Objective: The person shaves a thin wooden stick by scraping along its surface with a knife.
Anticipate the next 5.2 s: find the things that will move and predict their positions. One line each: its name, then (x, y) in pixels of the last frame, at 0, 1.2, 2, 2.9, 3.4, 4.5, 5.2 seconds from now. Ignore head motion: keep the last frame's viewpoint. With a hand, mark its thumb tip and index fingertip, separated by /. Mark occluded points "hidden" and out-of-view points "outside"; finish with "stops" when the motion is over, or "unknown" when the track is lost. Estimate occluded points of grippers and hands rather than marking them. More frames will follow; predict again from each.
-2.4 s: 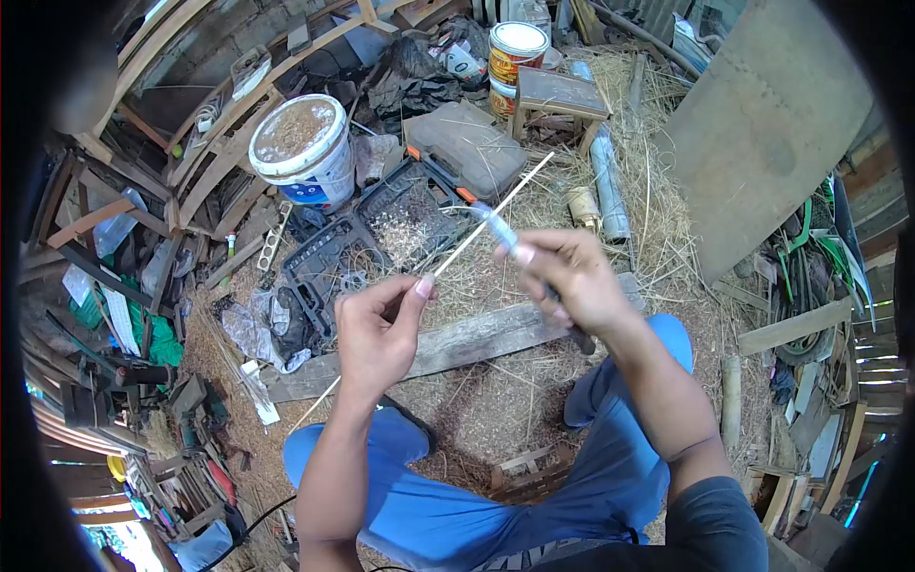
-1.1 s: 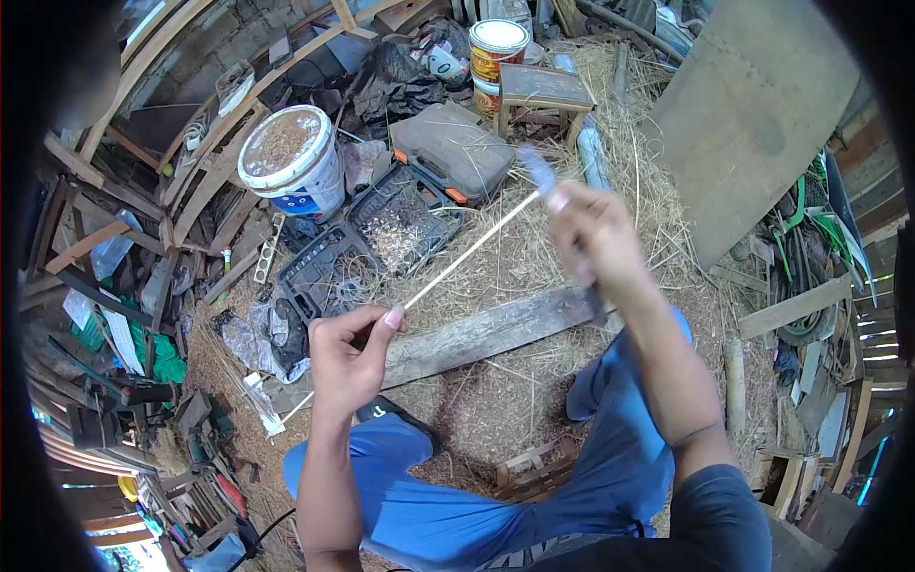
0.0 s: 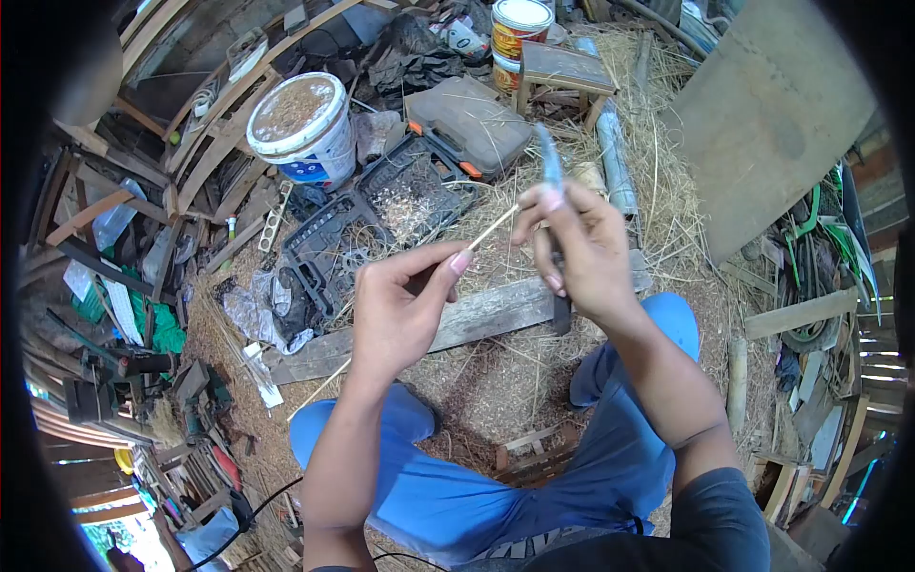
thin wooden stick: (450, 266) (447, 279) (453, 258) (454, 255) (452, 257) (432, 270) (447, 263)
knife with dark handle: (556, 232) (540, 259) (565, 237) (529, 280) (514, 289) (590, 222) (510, 295)
left hand: (462, 256)/(464, 248) (464, 267)/(467, 264) (447, 261)/(449, 259) (443, 264)/(448, 256) (446, 263)/(448, 255) (422, 275)/(421, 270) (439, 271)/(436, 262)
right hand: (542, 188)/(521, 200) (500, 233)/(490, 239) (567, 181)/(534, 199) (503, 247)/(487, 269) (487, 256)/(472, 279) (576, 168)/(555, 184) (485, 270)/(470, 284)

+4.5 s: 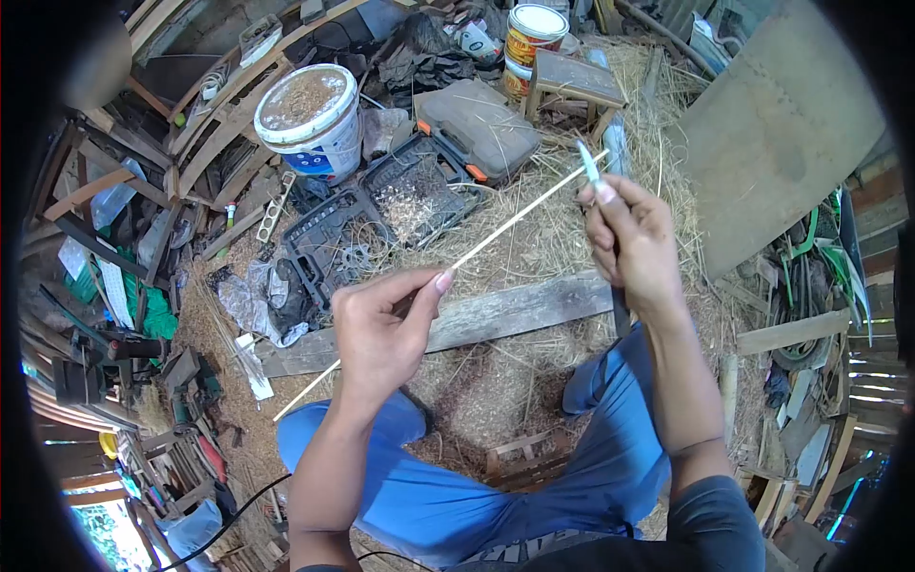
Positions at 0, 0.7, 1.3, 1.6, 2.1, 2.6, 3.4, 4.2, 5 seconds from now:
thin wooden stick: (450, 270) (465, 264) (468, 266) (463, 271) (461, 273) (462, 268) (453, 265) (458, 266) (467, 259)
knife with dark handle: (608, 233) (528, 299) (526, 303) (529, 294) (536, 296) (537, 292) (564, 265) (567, 263) (628, 227)
left hand: (441, 274)/(439, 269) (457, 271)/(454, 262) (456, 277)/(456, 272) (458, 273)/(458, 268) (452, 277)/(450, 272) (451, 279)/(447, 272) (444, 274)/(440, 265) (450, 272)/(448, 268) (461, 263)/(454, 252)
right hand: (598, 180)/(577, 193) (505, 273)/(489, 286) (500, 276)/(483, 295) (507, 271)/(490, 287) (522, 261)/(503, 275) (510, 264)/(492, 287) (534, 239)/(515, 253) (549, 219)/(530, 236) (631, 166)/(607, 174)

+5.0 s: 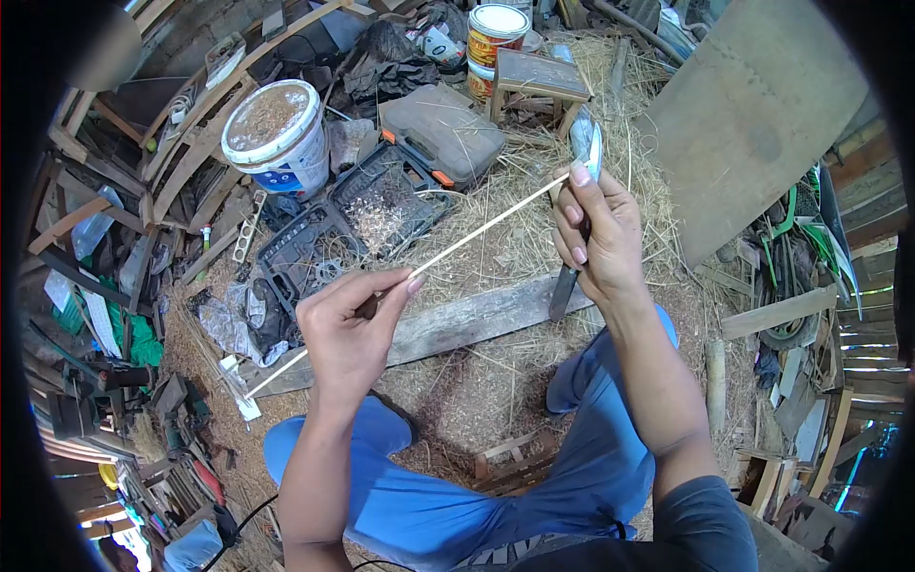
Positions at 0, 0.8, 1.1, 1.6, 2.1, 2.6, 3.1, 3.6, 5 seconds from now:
thin wooden stick: (415, 275) (411, 269) (405, 276) (404, 269) (424, 245) (378, 248) (346, 280) (338, 317) (361, 330)
knife with dark handle: (582, 226) (589, 219) (591, 209) (527, 260) (513, 269) (440, 287) (419, 303) (425, 322) (450, 362)
left hand: (411, 278)/(403, 267) (399, 271)/(390, 270) (393, 283)/(392, 290) (399, 278)/(416, 258) (414, 255)/(431, 254) (361, 261)/(375, 262) (334, 296)/(342, 287) (330, 327)/(339, 319) (347, 346)/(354, 345)
right hand: (580, 162)/(556, 173) (596, 156)/(566, 159) (601, 143)/(568, 147) (506, 200)/(468, 214) (470, 209)/(441, 195) (390, 251)/(364, 236) (375, 274)/(351, 266) (379, 278)/(352, 277) (401, 331)/(372, 316)

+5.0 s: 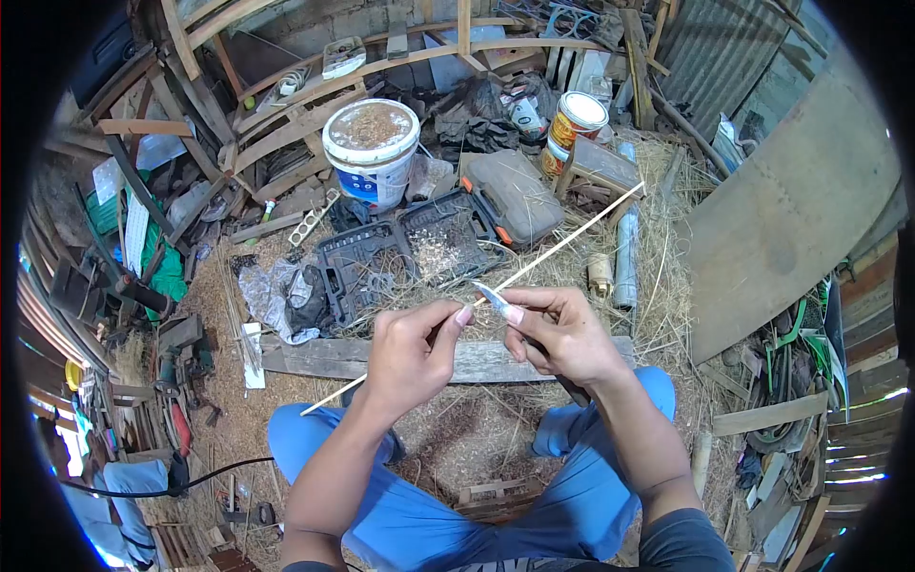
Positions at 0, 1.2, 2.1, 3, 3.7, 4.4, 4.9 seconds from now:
thin wooden stick: (476, 302) (478, 281) (478, 270) (471, 273) stops
knife with dark handle: (533, 339) (560, 285) (548, 289) (555, 285) (557, 285) (541, 297) (543, 296)
left hand: (463, 309)/(463, 313) (467, 286)/(466, 284) (455, 277)/(461, 282) (448, 282)/(451, 284) (440, 287)/(441, 283) stops
right hand: (510, 307)/(484, 296) (543, 249)/(520, 242) (531, 255)/(509, 247) (538, 249)/(518, 243) (538, 252)/(517, 243) (525, 264)/(502, 255) (523, 261)/(501, 258)

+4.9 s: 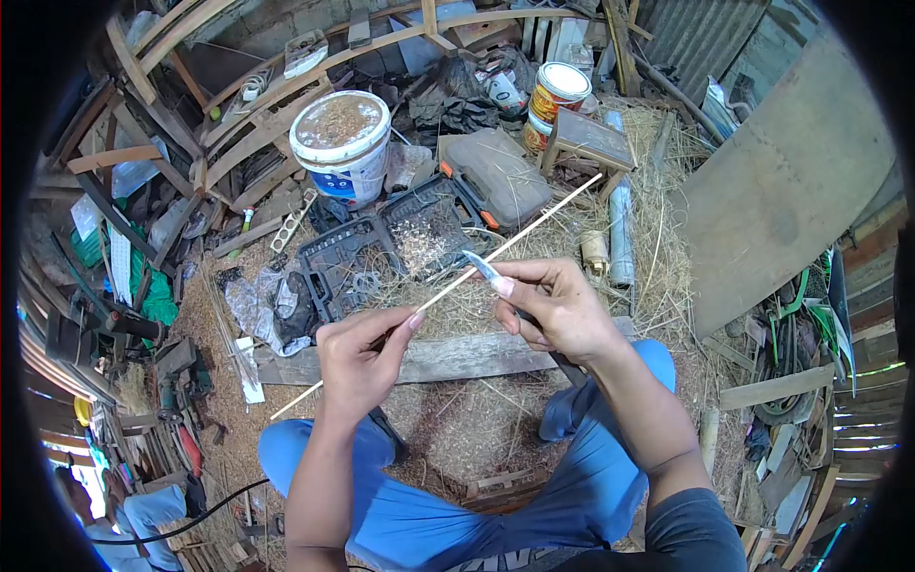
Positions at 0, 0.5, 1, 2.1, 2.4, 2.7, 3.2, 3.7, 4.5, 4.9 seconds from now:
knife with dark handle: (525, 315) (524, 316) (582, 272) (524, 309) (550, 296) (518, 321) (522, 318) (592, 268) (575, 277) (521, 321)
left hand: (412, 314)/(411, 306) (402, 316)/(400, 308) (387, 315)/(387, 308) (412, 309)/(410, 300) (408, 311)/(406, 302) (413, 312)/(413, 303) (411, 315)/(409, 307) (400, 314)/(398, 307) (404, 315)/(401, 306) (411, 314)/(408, 308)
right hand: (497, 277)/(474, 273) (493, 283)/(468, 274) (563, 229)/(539, 215) (503, 269)/(478, 257) (524, 252)/(499, 238) (490, 286)/(465, 281) (498, 281)/(472, 273) (576, 220)/(550, 206) (561, 228)/(532, 216) (496, 286)/(468, 273)

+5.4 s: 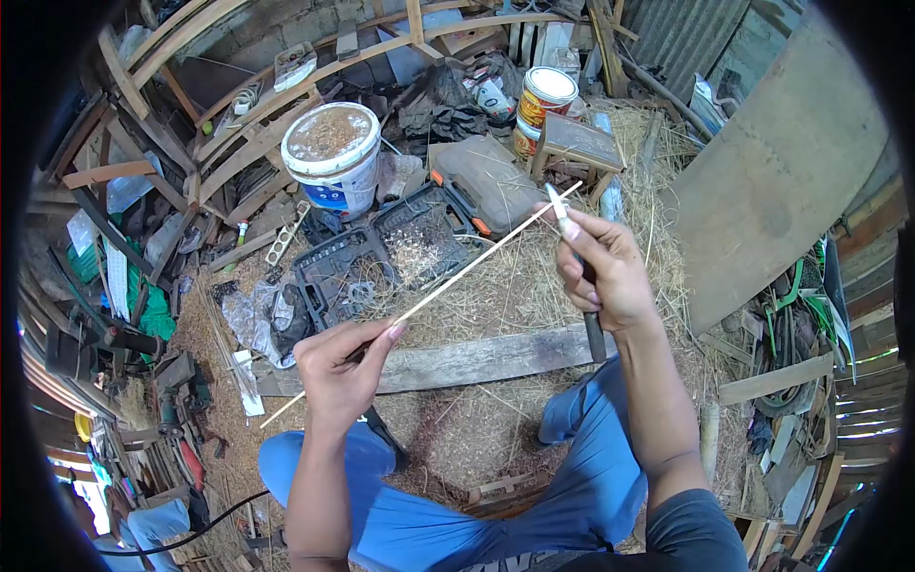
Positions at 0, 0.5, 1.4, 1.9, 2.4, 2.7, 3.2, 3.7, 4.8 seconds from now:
thin wooden stick: (420, 305) (423, 295) (457, 304) (440, 316) stops
knife with dark handle: (585, 267) (587, 261) (603, 265) (564, 280) (514, 320) (495, 339) (509, 328) (495, 340) (498, 342)
left hand: (392, 327)/(389, 318) (388, 323)/(385, 318) (403, 334)/(401, 335) (429, 323)/(428, 316) (419, 318)/(421, 312) (421, 323)/(423, 319) (421, 323)/(423, 317) (420, 321)/(426, 326) (426, 323)/(425, 325)
right hand: (567, 222)/(539, 207) (584, 210)/(552, 192) (604, 210)/(580, 210) (557, 227)/(535, 227) (509, 274)/(500, 265) (481, 294)/(469, 284) (496, 281)/(484, 279) (471, 304)/(450, 291) (475, 308)/(443, 304)

